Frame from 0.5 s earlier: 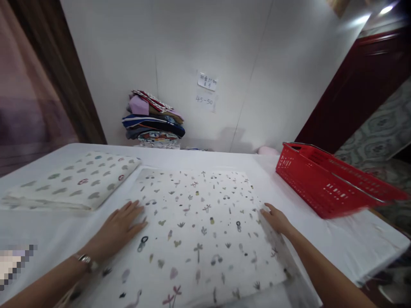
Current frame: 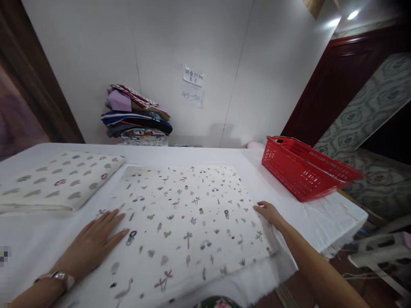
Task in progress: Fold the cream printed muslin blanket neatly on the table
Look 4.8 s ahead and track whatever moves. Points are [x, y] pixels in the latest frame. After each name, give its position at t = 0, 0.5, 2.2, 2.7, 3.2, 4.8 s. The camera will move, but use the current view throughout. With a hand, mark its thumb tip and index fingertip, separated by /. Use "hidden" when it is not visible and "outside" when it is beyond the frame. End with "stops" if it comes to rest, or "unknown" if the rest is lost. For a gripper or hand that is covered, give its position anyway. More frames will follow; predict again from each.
cream muslin blanket with palm and flamingo print: [187, 208] [188, 208] [188, 207] [191, 211] [187, 213] [186, 218]
right hand: [254, 206]/[256, 205] [253, 197]/[252, 200] [264, 221]/[263, 223] [269, 226]/[268, 225] [270, 230]/[269, 223] unknown

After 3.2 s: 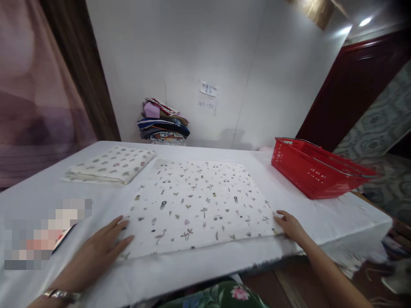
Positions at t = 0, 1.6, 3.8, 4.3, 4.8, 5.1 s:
left hand: [128, 237]/[127, 222] [114, 246]/[111, 236] [117, 248]/[118, 237] [115, 247]/[118, 234] [125, 222]/[123, 214] [156, 206]/[152, 194]

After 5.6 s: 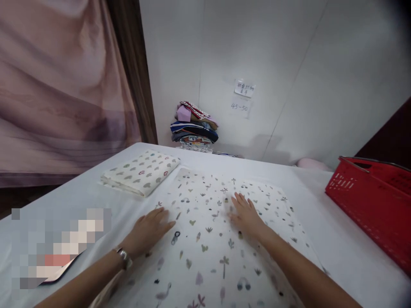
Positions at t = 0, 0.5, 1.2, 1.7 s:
left hand: [172, 223]/[171, 212] [188, 190]/[182, 182] [194, 177]/[188, 171] [193, 176]/[187, 170]
right hand: [230, 212]/[231, 198] [225, 190]/[230, 184] [225, 191]/[229, 184] [236, 184]/[241, 179]

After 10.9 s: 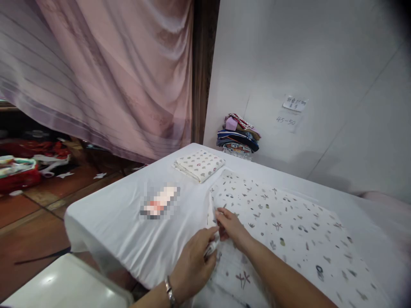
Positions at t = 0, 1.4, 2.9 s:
left hand: [209, 251]/[218, 230] [206, 260]/[222, 240] unknown
right hand: [214, 210]/[215, 209] [214, 221]/[215, 213] [279, 227]/[281, 218]

